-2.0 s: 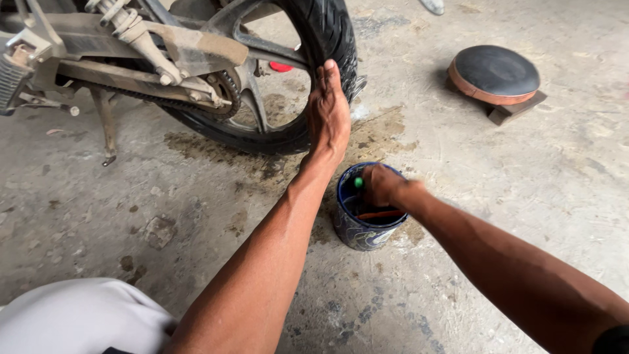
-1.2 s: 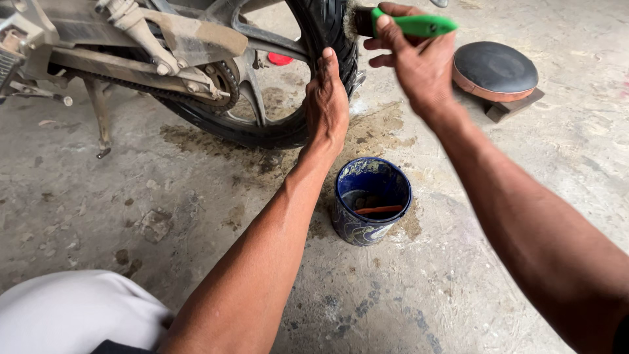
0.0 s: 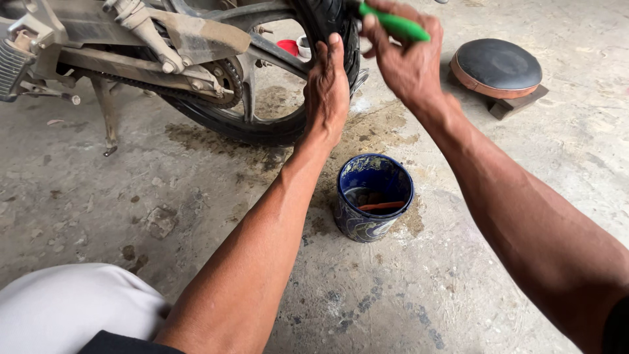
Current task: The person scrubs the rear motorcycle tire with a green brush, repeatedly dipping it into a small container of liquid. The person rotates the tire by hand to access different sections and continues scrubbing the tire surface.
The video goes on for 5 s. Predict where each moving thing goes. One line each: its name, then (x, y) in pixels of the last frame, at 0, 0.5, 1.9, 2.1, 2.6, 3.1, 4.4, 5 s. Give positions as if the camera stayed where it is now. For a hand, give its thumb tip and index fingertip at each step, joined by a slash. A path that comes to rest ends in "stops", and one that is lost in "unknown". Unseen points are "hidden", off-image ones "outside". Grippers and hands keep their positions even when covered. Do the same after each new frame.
green-handled brush: (387, 21) (378, 17) (380, 9) (377, 41) (360, 178) (323, 132) (325, 125) (389, 158)
motorcycle rear wheel with black tire: (261, 61) (257, 54) (252, 59) (251, 63) (257, 65) (258, 69) (272, 76) (277, 76)
left hand: (332, 40)/(320, 44) (335, 47)/(329, 53) (341, 72)/(324, 83) (351, 65)/(321, 69) (370, 65)/(327, 55) (365, 62)/(335, 58) (313, 19)/(313, 47) (303, 17)/(318, 37)
right hand: (363, 15)/outside (363, 18)/(364, 6) (359, 6)/outside (359, 39)/(357, 28) (363, 190)/(351, 175) (339, 157)/(330, 105) (321, 126)/(316, 114) (385, 172)/(393, 178)

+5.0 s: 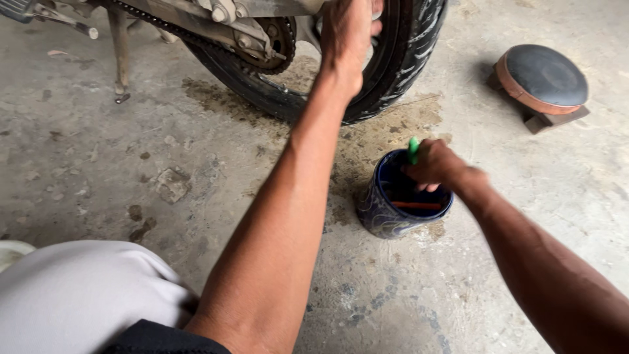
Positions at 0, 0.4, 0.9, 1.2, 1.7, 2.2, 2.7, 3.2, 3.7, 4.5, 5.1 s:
green-handled brush: (413, 154) (398, 128) (375, 85) (367, 97) (359, 92) (375, 79) (375, 66) (370, 66) (352, 94) (425, 139) (405, 163)
motorcycle rear wheel with black tire: (314, 45) (327, 45) (318, 42) (305, 46) (309, 50) (304, 53) (299, 53) (300, 48) (306, 50) (290, 54) (291, 52)
left hand: outside/(374, 8) (408, 150)/(401, 160) (379, 110)/(363, 111) (384, 108)/(374, 108) (392, 108)/(370, 104) (405, 113)/(376, 90) (405, 107)/(372, 88) (421, 109)/(382, 83) (419, 117)/(384, 100) (403, 109)/(365, 81) (410, 98)/(370, 72)
right hand: (407, 169)/(413, 176) (400, 179)/(404, 183) (368, 93)/(382, 89) (380, 110)/(387, 88) (363, 105)/(363, 89) (366, 85)/(368, 69) (367, 80)/(369, 69) (369, 81)/(372, 68) (361, 102)/(355, 96) (421, 141)/(424, 147) (395, 177)/(405, 176)

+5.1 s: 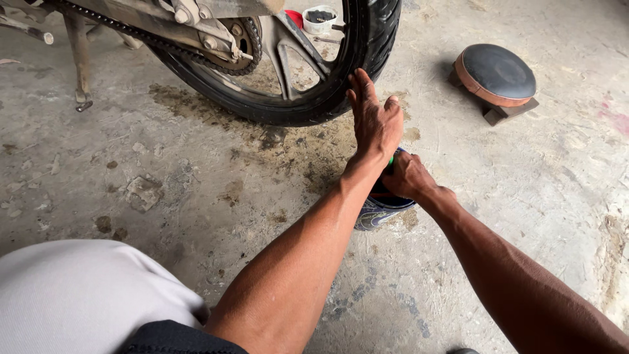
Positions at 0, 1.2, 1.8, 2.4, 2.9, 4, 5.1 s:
green-handled brush: (391, 161) (388, 163) (363, 172) (355, 177) (381, 156) (350, 185) (350, 194)
motorcycle rear wheel with black tire: (278, 47) (291, 45) (265, 50) (262, 45) (272, 38) (266, 44) (278, 51)
left hand: (395, 95)/(356, 70) (420, 41)/(379, 11) (386, 54)/(328, 27) (385, 52)/(343, 34) (363, 95)/(346, 78) (373, 87)/(340, 61) (363, 93)/(390, 114)
right hand: (381, 175)/(391, 175) (382, 179)/(393, 170) (363, 184)/(381, 173) (365, 187)/(378, 183) (382, 159)/(392, 172) (363, 191)/(357, 176) (406, 144)/(397, 154)

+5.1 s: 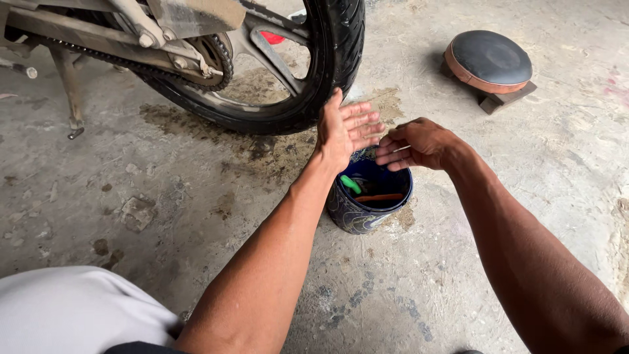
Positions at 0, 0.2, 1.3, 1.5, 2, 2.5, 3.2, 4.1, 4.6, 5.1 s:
left hand: (336, 87)/(368, 104) (341, 98)/(367, 117) (365, 166)/(361, 169) (367, 167)/(365, 167) (387, 130)/(378, 127) outside outside outside outside outside
right hand: (387, 132)/(379, 143) (389, 141)/(385, 149) (378, 177)/(376, 185) (381, 173)/(373, 171) (429, 111)/(429, 123) outside outside outside outside outside

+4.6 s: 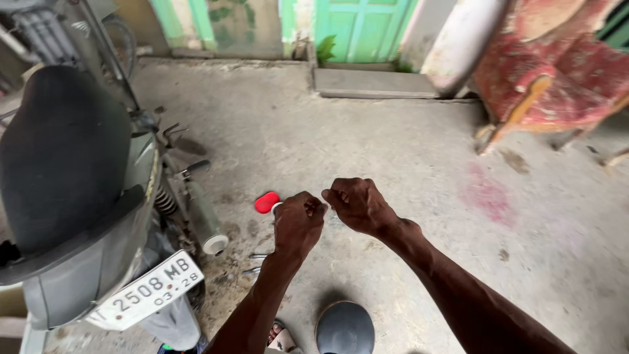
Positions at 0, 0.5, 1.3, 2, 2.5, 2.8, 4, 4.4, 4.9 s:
motorcycle rear wheel with black tire: (189, 285) (189, 285) (189, 285) (189, 285) (189, 285) (189, 285) (193, 294) (195, 298) (213, 294)
left hand: (326, 203)/(318, 210) (263, 178)/(262, 194) (258, 221)/(257, 226) (269, 264)/(267, 261) (270, 286)/(268, 286) (266, 289)/(260, 291) (255, 291)/(231, 300) (255, 290)/(232, 299) (286, 270)/(272, 269)
right hand: (327, 194)/(346, 206) (257, 174)/(282, 170) (257, 214)/(257, 214) (266, 251)/(267, 250) (267, 281)/(266, 280) (263, 285)/(259, 285) (306, 224)/(307, 223) (315, 228)/(315, 221) (311, 237)/(308, 232)

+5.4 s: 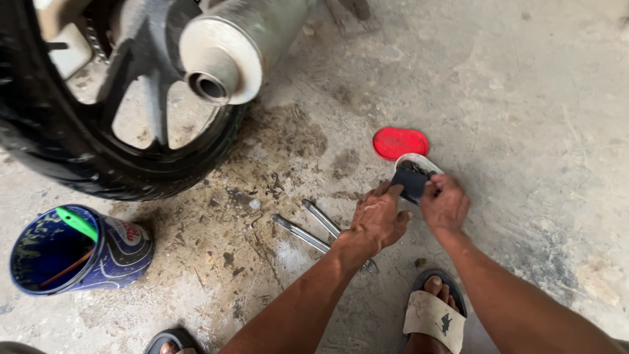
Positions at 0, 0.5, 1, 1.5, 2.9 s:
left hand: (409, 217)/(400, 188) (411, 210)/(399, 185) (424, 210)/(410, 187) (426, 211)/(417, 187) (430, 207)/(411, 186)
right hand: (432, 182)/(434, 176) (430, 169)/(425, 162) (423, 175)/(421, 169) (420, 176)/(422, 174) (432, 170)/(425, 164)

